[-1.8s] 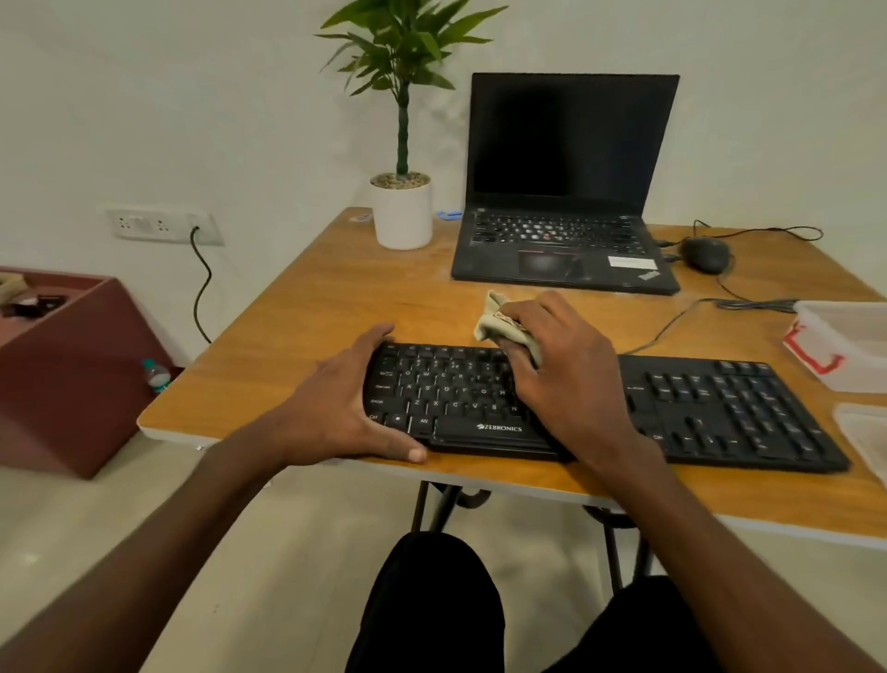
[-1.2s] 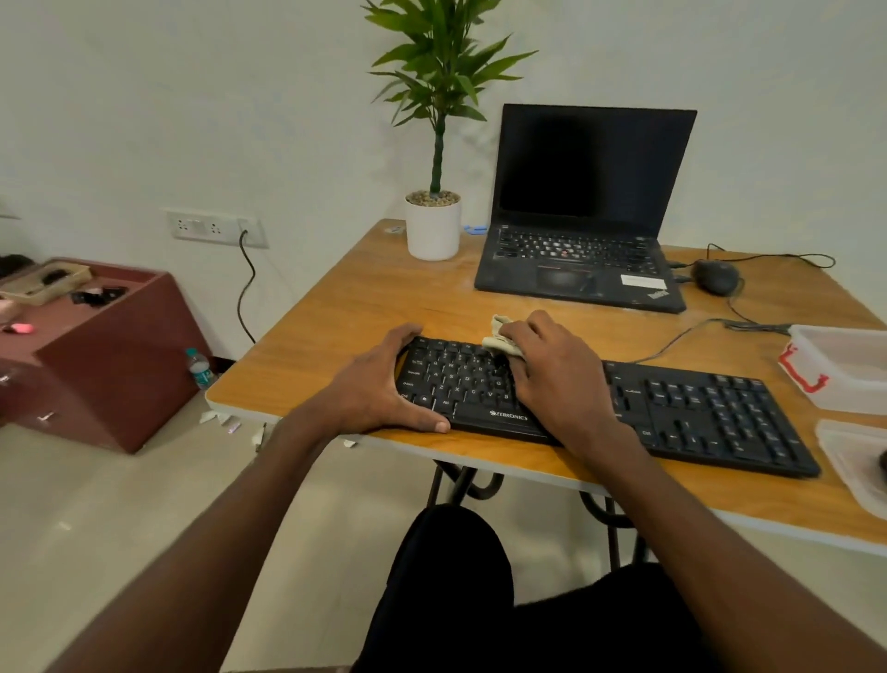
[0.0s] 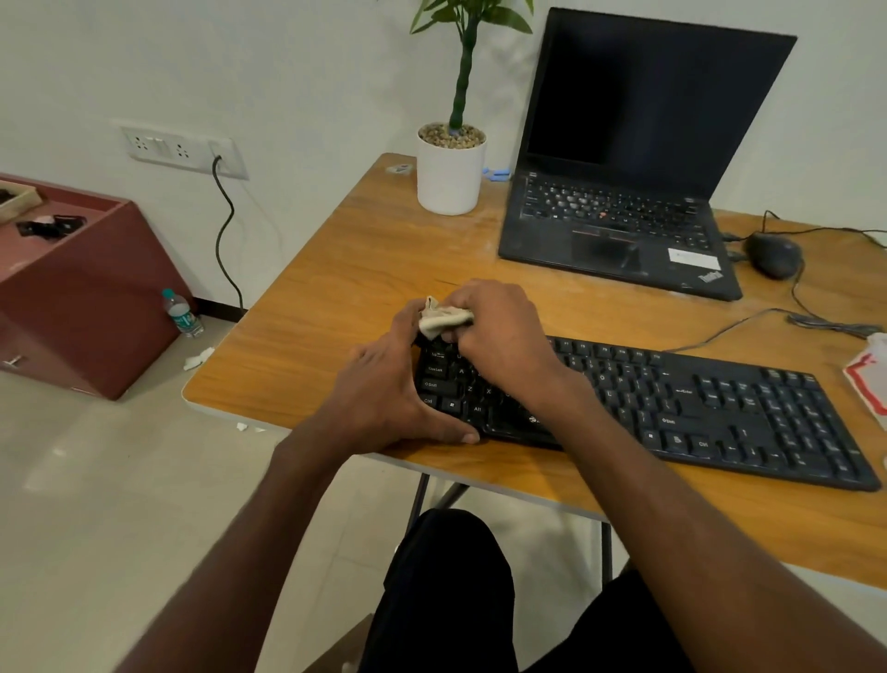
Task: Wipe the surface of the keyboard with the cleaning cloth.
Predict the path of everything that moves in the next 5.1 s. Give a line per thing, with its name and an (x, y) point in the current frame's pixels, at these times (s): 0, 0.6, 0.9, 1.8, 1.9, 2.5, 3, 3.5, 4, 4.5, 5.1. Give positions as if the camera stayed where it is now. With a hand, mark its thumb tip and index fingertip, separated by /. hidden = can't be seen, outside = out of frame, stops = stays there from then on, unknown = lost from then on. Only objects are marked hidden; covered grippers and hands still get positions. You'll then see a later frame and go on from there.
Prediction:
pale yellow cleaning cloth: (445, 319) (458, 322) (502, 312) (468, 319) (466, 313) (459, 322) (455, 339) (453, 340) (462, 323) (461, 326) (470, 329)
right hand: (454, 330)/(441, 319) (441, 318)/(445, 301) (478, 293)/(476, 276) (451, 325)/(450, 311) (450, 322)/(450, 309) (455, 324)/(444, 315) (455, 338)/(439, 332) (458, 343)/(438, 340) (457, 329)/(445, 319) (455, 347)/(444, 337) (462, 346)/(454, 334)

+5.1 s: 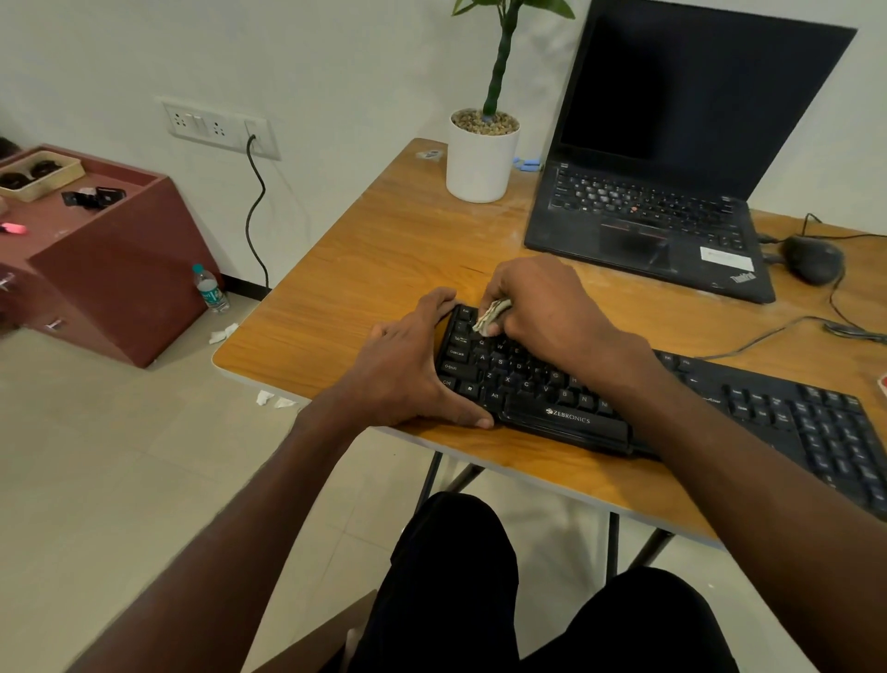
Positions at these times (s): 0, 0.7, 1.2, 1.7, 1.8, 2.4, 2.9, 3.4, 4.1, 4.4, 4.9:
pale yellow cleaning cloth: (492, 315) (514, 327) (551, 333) (561, 326) (524, 322) (544, 315) (575, 328) (537, 340) (570, 348) (592, 329) (536, 324)
left hand: (490, 426)/(459, 292) (491, 428)/(461, 297) (494, 430)/(465, 302) (491, 427)/(467, 299) (488, 426)/(467, 298) (495, 427)/(469, 302) (495, 427)/(467, 302) (497, 428)/(468, 301) (518, 345)/(479, 285) (521, 340)/(500, 302) (505, 336)/(503, 311)
right hand: (483, 331)/(475, 318) (513, 343)/(504, 331) (557, 334)/(546, 330) (554, 328)/(552, 318) (515, 327)/(518, 314) (537, 320)/(537, 310) (571, 330)/(560, 318) (547, 351)/(525, 337) (578, 353)/(567, 337) (599, 335)/(594, 328) (532, 329)/(533, 319)

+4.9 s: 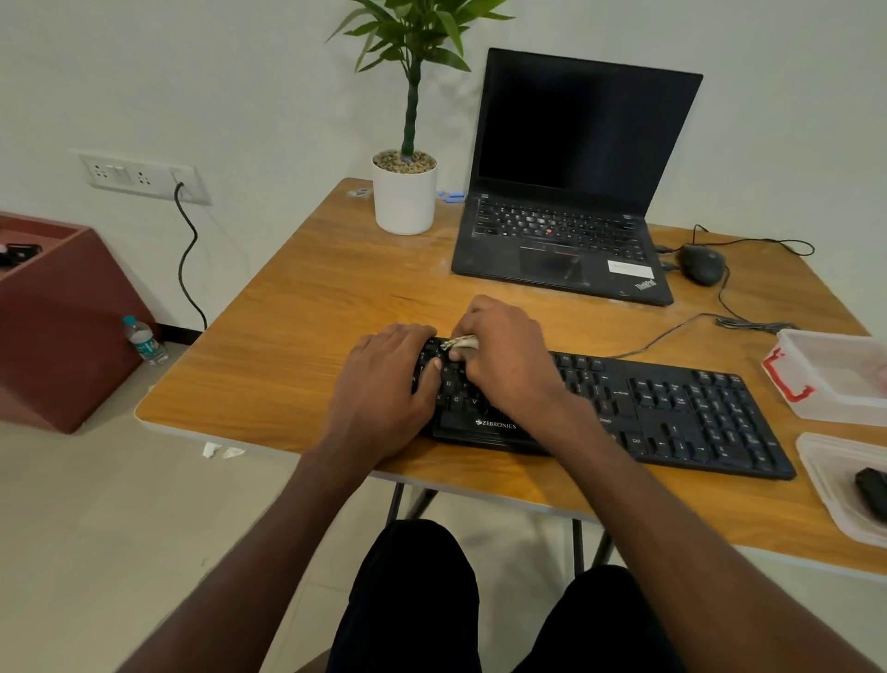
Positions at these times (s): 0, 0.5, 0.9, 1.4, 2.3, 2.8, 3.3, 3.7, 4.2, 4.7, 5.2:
pale yellow cleaning cloth: (462, 344) (506, 360) (491, 358) (485, 357) (546, 367) (569, 348) (534, 371) (531, 358) (563, 373) (550, 362) (615, 360)
left hand: (433, 359)/(432, 335) (423, 354)/(431, 336) (415, 358)/(431, 336) (414, 362)/(432, 336) (462, 359)/(458, 340) (458, 362)/(456, 340) (456, 362)/(458, 341) (455, 364)/(458, 339) (466, 366)/(460, 340) stops
right hand: (458, 349)/(458, 340) (505, 369)/(496, 358) (486, 366)/(482, 351) (488, 366)/(484, 350) (554, 373)/(547, 369) (568, 350)/(562, 340) (525, 377)/(516, 365) (528, 370)/(520, 353) (570, 374)/(559, 360) (559, 374)/(543, 355) (632, 371)/(619, 361)

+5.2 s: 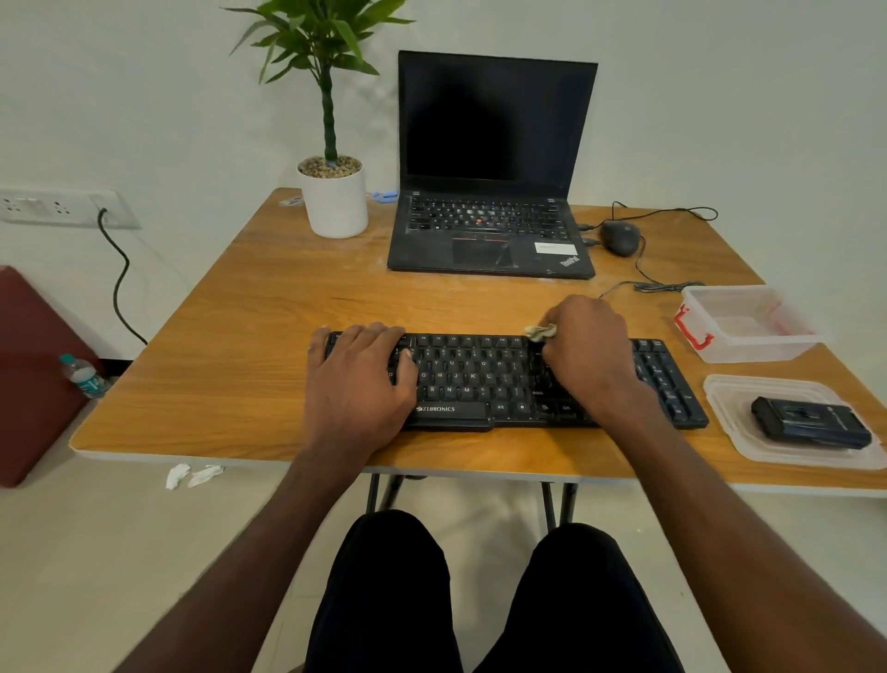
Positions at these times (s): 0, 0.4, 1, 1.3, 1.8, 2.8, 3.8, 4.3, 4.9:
pale yellow cleaning cloth: (541, 332) (473, 359) (580, 329) (554, 342) (518, 358) (630, 339) (620, 350) (579, 350) (652, 355)
left hand: (403, 353)/(397, 333) (404, 354)/(397, 335) (468, 360)/(453, 332) (477, 374)/(459, 339) (470, 376)/(450, 351) (482, 369)/(455, 343) (525, 380)/(497, 352) stops
right hand: (555, 340)/(544, 333) (499, 368)/(475, 345) (575, 331)/(572, 317) (551, 345)/(543, 332) (533, 366)/(536, 350) (618, 341)/(612, 320) (617, 357)/(609, 334) (588, 356)/(572, 342) (674, 361)/(662, 351)

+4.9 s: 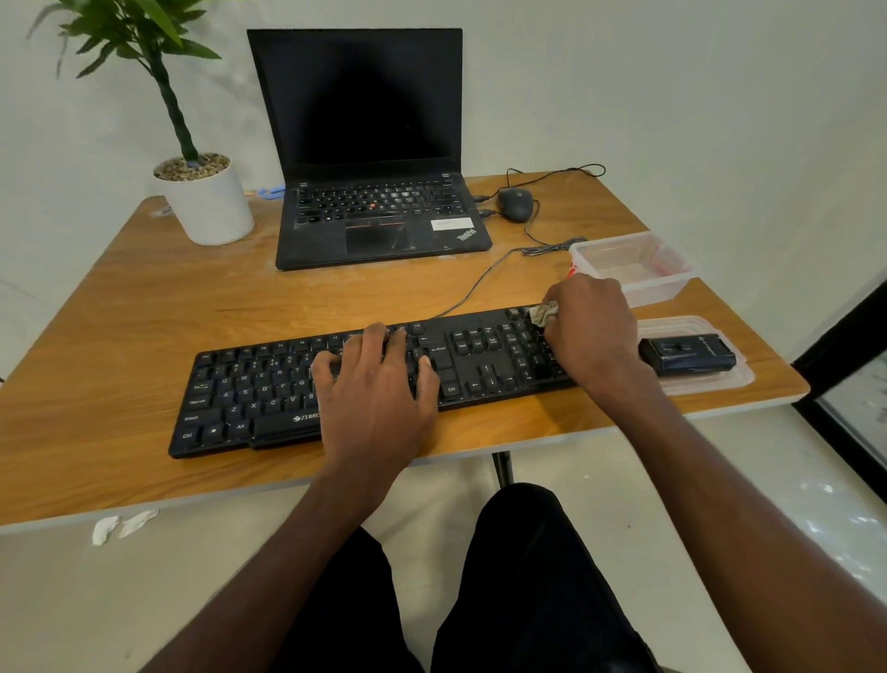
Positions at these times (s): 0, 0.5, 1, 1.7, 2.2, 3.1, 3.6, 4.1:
pale yellow cleaning cloth: (543, 314) (522, 313) (535, 315) (530, 310) (526, 307) (484, 315) (437, 330) (265, 354)
left hand: (418, 362)/(393, 340) (419, 362)/(391, 341) (418, 362)/(391, 341) (418, 363)/(392, 345) (418, 362)/(393, 344) (418, 362)/(394, 345) (260, 330)/(238, 308) (226, 458)/(208, 342)
right hand: (563, 316)/(552, 308) (523, 319)/(515, 304) (547, 321)/(546, 315) (543, 325)/(546, 320) (537, 313)/(523, 296) (488, 315)/(489, 306) (434, 299)/(431, 293) (232, 355)/(240, 340)

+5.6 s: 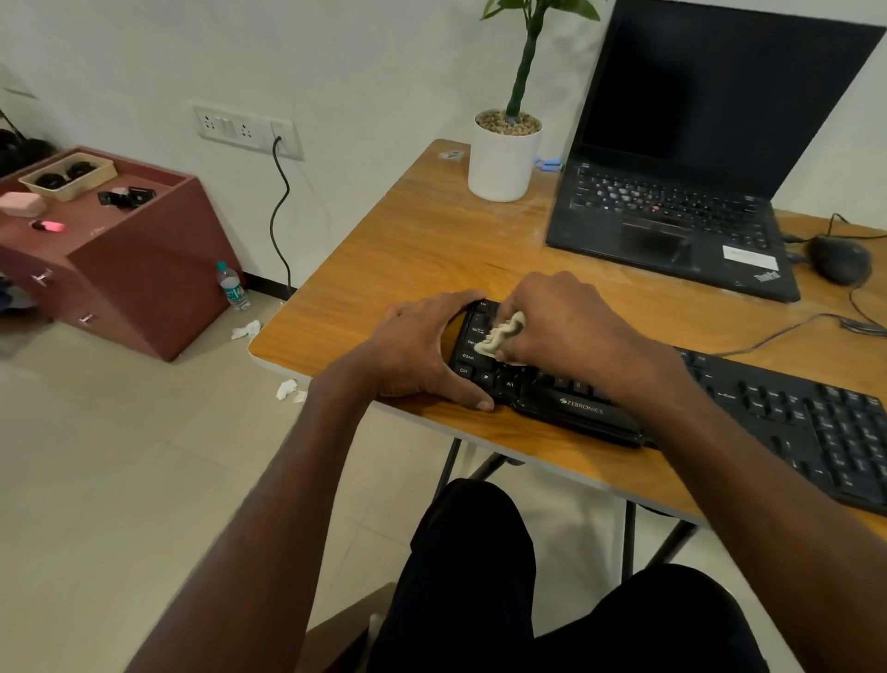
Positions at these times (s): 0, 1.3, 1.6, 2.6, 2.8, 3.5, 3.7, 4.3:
pale yellow cleaning cloth: (500, 337) (510, 321) (562, 342) (580, 345) (542, 342) (625, 357) (560, 361) (616, 371)
right hand: (493, 347)/(493, 323) (520, 329)/(499, 317) (575, 342)/(566, 329) (586, 345)/(566, 337) (555, 348)/(525, 339) (627, 357)/(609, 341) (585, 370)/(552, 352) (640, 377)/(605, 357)

